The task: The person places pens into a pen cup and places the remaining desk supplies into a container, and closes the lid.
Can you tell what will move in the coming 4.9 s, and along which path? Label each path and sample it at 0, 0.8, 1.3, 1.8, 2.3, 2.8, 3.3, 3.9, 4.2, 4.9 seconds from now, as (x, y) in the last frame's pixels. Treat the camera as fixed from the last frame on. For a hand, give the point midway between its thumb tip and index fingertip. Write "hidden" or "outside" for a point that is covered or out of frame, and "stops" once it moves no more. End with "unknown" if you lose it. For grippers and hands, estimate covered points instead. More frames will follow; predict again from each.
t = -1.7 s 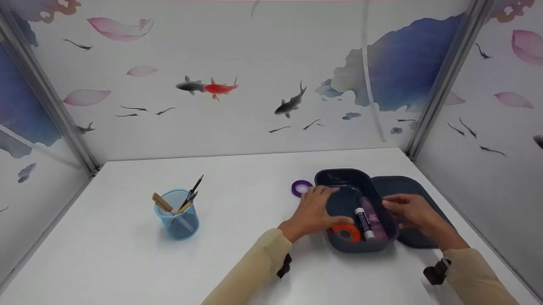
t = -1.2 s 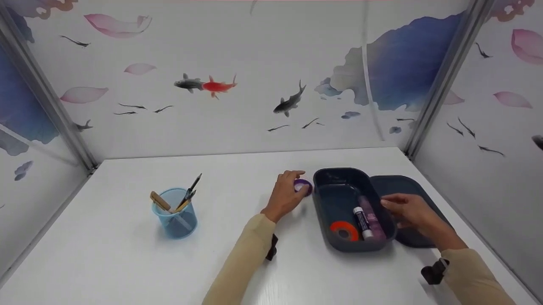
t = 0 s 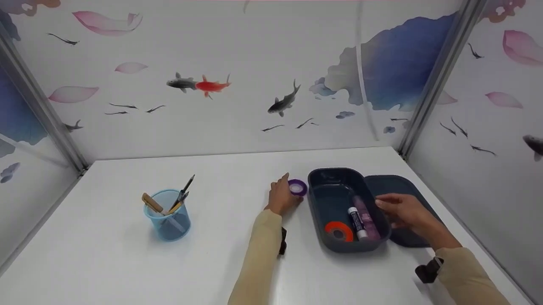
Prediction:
purple tape roll: (296, 187) (298, 190) (298, 191) (285, 186) (289, 182) (308, 188) (323, 195) (332, 197) (333, 198) (333, 212)
left hand: (298, 186) (301, 186) (302, 187) (289, 185) (295, 183) (314, 189) (329, 195) (336, 198) (337, 199) (336, 187)

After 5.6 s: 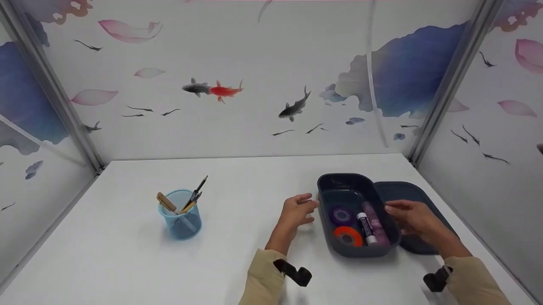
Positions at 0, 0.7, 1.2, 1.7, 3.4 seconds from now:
left hand: (319, 199) (330, 211) stops
right hand: (387, 207) (387, 206) (401, 204) (418, 203) (454, 230)

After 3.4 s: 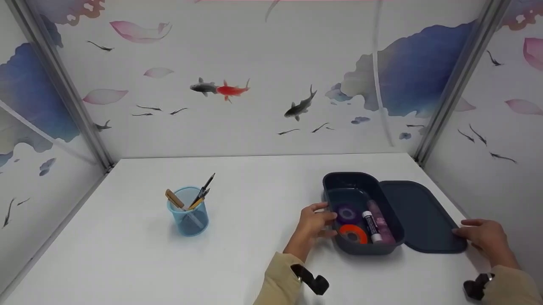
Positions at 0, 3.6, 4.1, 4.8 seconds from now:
dark blue container lid: (420, 216) hidden (381, 170) (369, 184)
left hand: (336, 209) (334, 207) (335, 187) (339, 188)

